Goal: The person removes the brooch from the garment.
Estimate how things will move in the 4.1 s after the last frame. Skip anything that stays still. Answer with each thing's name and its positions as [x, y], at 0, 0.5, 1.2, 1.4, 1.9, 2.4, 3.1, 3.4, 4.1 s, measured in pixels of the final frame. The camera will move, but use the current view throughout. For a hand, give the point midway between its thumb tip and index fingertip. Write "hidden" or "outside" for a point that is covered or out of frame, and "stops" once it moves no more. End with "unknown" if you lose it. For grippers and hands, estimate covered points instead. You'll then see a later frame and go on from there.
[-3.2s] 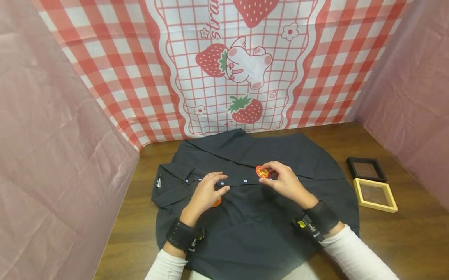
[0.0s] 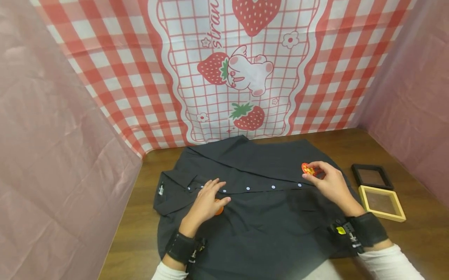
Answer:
red round brooch with yellow pattern: [308, 170] [316, 171] [323, 170] [326, 170] [331, 170] [336, 169] [340, 167] [346, 168] [356, 168]
right hand: [309, 171] [317, 173] [325, 171] [327, 171] [333, 170] [337, 170] [341, 167] [346, 169] [355, 168]

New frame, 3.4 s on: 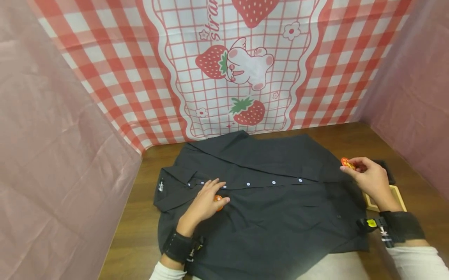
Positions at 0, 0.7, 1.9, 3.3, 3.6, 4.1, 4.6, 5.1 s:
red round brooch with yellow pattern: [348, 163] [359, 164] [375, 163] [374, 171] stops
right hand: [348, 164] [357, 164] [372, 163] [376, 172] [376, 173] [376, 174] [376, 174] [379, 172]

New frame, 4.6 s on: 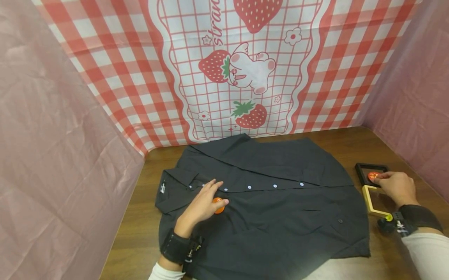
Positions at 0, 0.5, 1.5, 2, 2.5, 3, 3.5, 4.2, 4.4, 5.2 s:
right hand: [379, 178] [381, 176] [377, 169] [372, 168] [364, 163] [350, 162] [343, 162] [336, 161] [331, 161] [321, 163]

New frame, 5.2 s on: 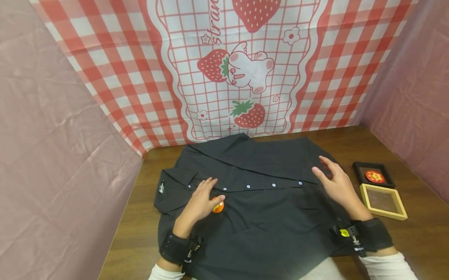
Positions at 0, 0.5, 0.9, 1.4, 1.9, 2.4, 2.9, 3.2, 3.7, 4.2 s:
right hand: [320, 162] [314, 163] [308, 163] [298, 168] [290, 171] [285, 172] [282, 174] unknown

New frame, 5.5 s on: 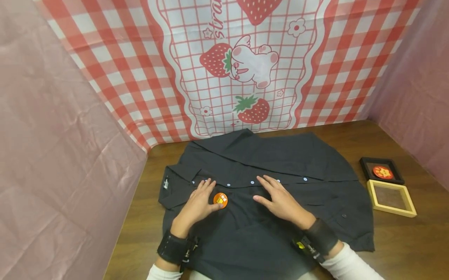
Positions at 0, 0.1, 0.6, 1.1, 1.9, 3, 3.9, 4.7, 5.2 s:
right hand: [260, 187] [259, 186] [255, 188] [249, 188] [244, 192] [231, 196] [223, 202] stops

